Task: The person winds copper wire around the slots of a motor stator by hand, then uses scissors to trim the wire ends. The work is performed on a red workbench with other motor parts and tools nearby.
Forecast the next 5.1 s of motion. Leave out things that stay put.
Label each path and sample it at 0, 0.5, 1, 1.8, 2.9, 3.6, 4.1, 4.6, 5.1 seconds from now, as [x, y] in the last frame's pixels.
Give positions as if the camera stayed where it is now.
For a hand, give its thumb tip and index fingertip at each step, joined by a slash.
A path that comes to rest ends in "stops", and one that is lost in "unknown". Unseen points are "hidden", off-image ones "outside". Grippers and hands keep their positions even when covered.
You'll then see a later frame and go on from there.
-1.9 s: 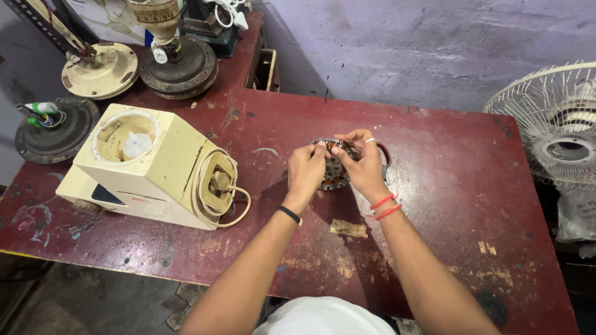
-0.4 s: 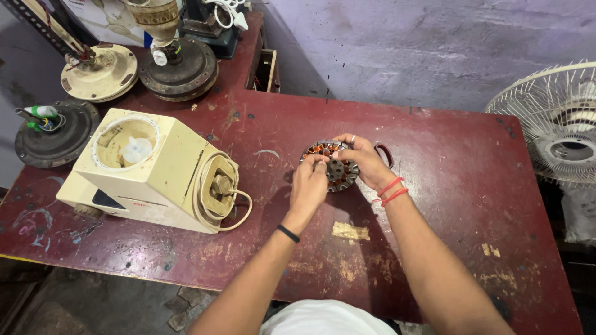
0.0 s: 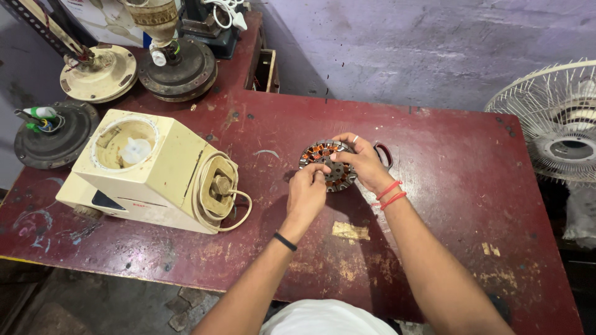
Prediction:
thin copper wire strand: [325, 165] [325, 166] [326, 171] [326, 176] [316, 157] [328, 152] [328, 156] [328, 165] [324, 175]
left hand: [319, 171]/[327, 170] [317, 175]/[325, 176] [319, 176]/[326, 177] [320, 192]/[328, 194] [305, 155]/[314, 168] [321, 145]/[328, 162] [324, 153]/[330, 169] [321, 167]/[333, 174] [317, 182]/[331, 188]
right hand: [334, 157]/[332, 143] [334, 157]/[333, 144] [330, 151]/[332, 146] [330, 149]/[333, 146] [328, 159]/[327, 150] [340, 152]/[350, 145] [334, 151]/[335, 133] [331, 156]/[327, 140] [329, 159]/[326, 143]

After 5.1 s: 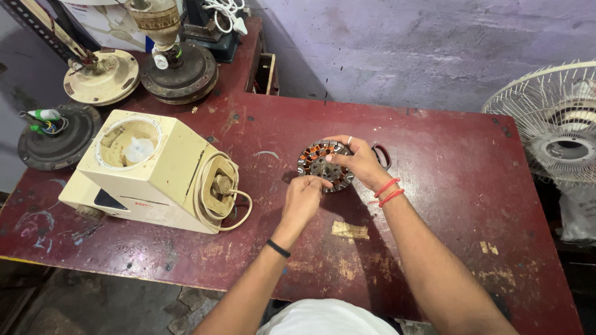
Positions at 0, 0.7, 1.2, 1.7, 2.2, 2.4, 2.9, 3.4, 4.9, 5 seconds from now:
thin copper wire strand: [323, 174] [321, 179] [322, 178] [321, 186] [319, 190] [320, 192] [319, 185] [332, 195] [326, 148] [327, 147]
left hand: [316, 181]/[330, 187] [313, 188]/[322, 198] [312, 190]/[320, 201] [313, 204]/[325, 205] [314, 209]/[325, 209] [314, 211]/[325, 212] [318, 185]/[317, 182] [331, 207]/[338, 207] [322, 140]/[325, 157] [320, 141]/[325, 158]
right hand: [328, 158]/[324, 143] [330, 157]/[327, 149] [331, 157]/[329, 147] [330, 152]/[331, 144] [333, 150]/[330, 147] [334, 149]/[330, 147] [335, 152]/[332, 145] [330, 161]/[326, 151] [336, 155]/[342, 138] [336, 156]/[344, 136]

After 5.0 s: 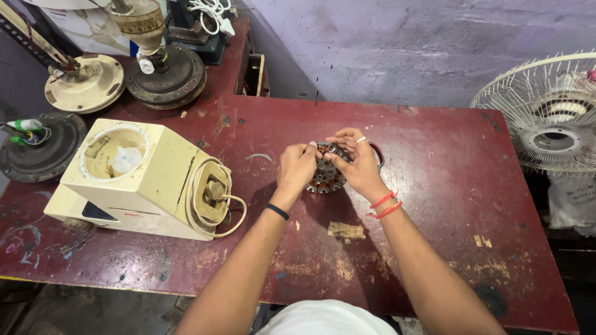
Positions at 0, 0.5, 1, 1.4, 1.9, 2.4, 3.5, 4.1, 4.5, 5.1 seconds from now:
thin copper wire strand: [319, 149] [319, 153] [322, 160] [318, 167] [317, 171] [316, 173] [315, 175] [312, 187] [309, 198] [311, 201]
left hand: [311, 143]/[318, 160] [315, 150]/[319, 166] [317, 160]/[326, 171] [310, 172]/[323, 178] [310, 177]/[322, 186] [310, 177]/[319, 189] [308, 184]/[317, 193] [305, 202]/[317, 207] [305, 215]/[315, 219] [305, 219]/[317, 224]
right hand: [328, 157]/[336, 137] [327, 155]/[325, 138] [325, 157]/[320, 144] [323, 162]/[321, 145] [322, 161]/[321, 144] [323, 160]/[323, 146] stops

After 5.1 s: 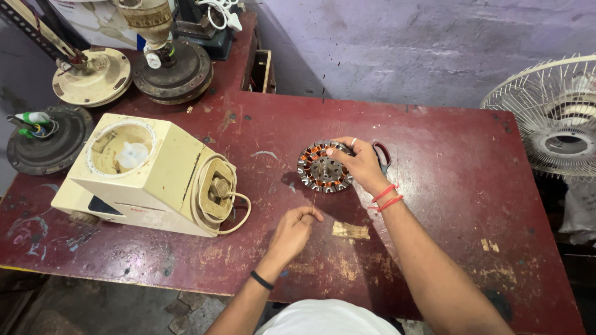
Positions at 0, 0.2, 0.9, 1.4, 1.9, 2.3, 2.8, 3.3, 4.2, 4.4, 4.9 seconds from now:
thin copper wire strand: [315, 198] [315, 201] [312, 197] [329, 197] [321, 150] [323, 150] [326, 154] [324, 163] [324, 168] [323, 167] [323, 177]
left hand: [309, 216]/[321, 222] [310, 222]/[321, 228] [309, 218]/[307, 206] [327, 211]/[332, 209] [314, 147]/[321, 162] [318, 145]/[325, 158] [324, 151]/[329, 165] [318, 168]/[330, 174] [316, 175]/[323, 185] [316, 175]/[324, 186] [316, 191]/[325, 195]
right hand: [330, 152]/[329, 147] [333, 148]/[329, 146] [331, 149]/[333, 133] [323, 164]/[322, 152] [333, 155]/[332, 149] [333, 153]/[338, 138] [332, 151]/[329, 138] [334, 157]/[327, 141] stops

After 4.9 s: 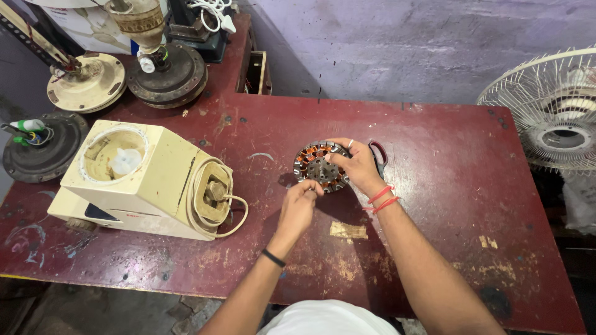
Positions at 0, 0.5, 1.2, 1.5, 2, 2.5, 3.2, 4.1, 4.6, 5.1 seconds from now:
thin copper wire strand: [319, 179] [310, 201] [313, 203] [311, 207] [319, 205] [328, 184] [311, 194] [331, 165] [314, 144] [310, 146]
left hand: [312, 193]/[321, 197] [304, 225]/[312, 229] [308, 229]/[314, 235] [305, 237]/[312, 243] [314, 222]/[321, 232] [329, 187]/[330, 202] [306, 187]/[318, 193] [324, 163]/[331, 175] [307, 134]/[314, 146] [301, 135]/[309, 146]
right hand: [329, 158]/[325, 145] [326, 158]/[323, 145] [323, 153]/[324, 146] [325, 157]/[328, 137] [318, 169]/[315, 159] [324, 163]/[323, 156] [325, 160]/[323, 154] [332, 154]/[329, 151] [330, 153]/[344, 141] [325, 159]/[327, 134]

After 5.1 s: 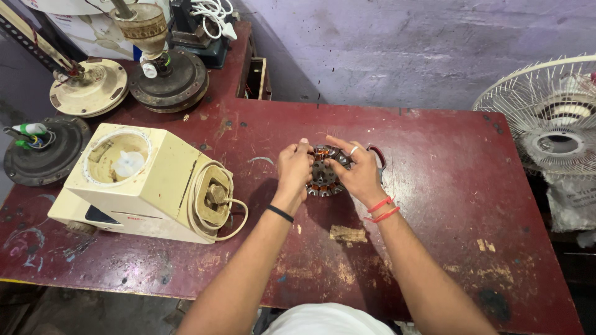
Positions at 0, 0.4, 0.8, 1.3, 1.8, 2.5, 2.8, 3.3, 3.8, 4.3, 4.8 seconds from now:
thin copper wire strand: [311, 150] [315, 151] [319, 153] [321, 163] [320, 169] [320, 171] [321, 172] [320, 178] [323, 183] [322, 190] [323, 184]
left hand: [302, 139]/[310, 150] [311, 142]/[317, 158] [315, 148]/[318, 164] [315, 164]/[322, 166] [313, 177]/[322, 174] [315, 180]/[322, 181] [315, 180]/[323, 183] [315, 188]/[324, 186] [322, 195]/[328, 194] [318, 205]/[323, 204] [321, 189]/[324, 189]
right hand: [326, 163]/[328, 137] [327, 157]/[323, 138] [327, 155]/[324, 144] [326, 157]/[323, 147] [323, 162]/[322, 144] [324, 159]/[325, 149] [324, 159]/[325, 148] [324, 159]/[325, 148] [324, 152]/[324, 150] [323, 155]/[325, 147] [322, 170]/[318, 160]

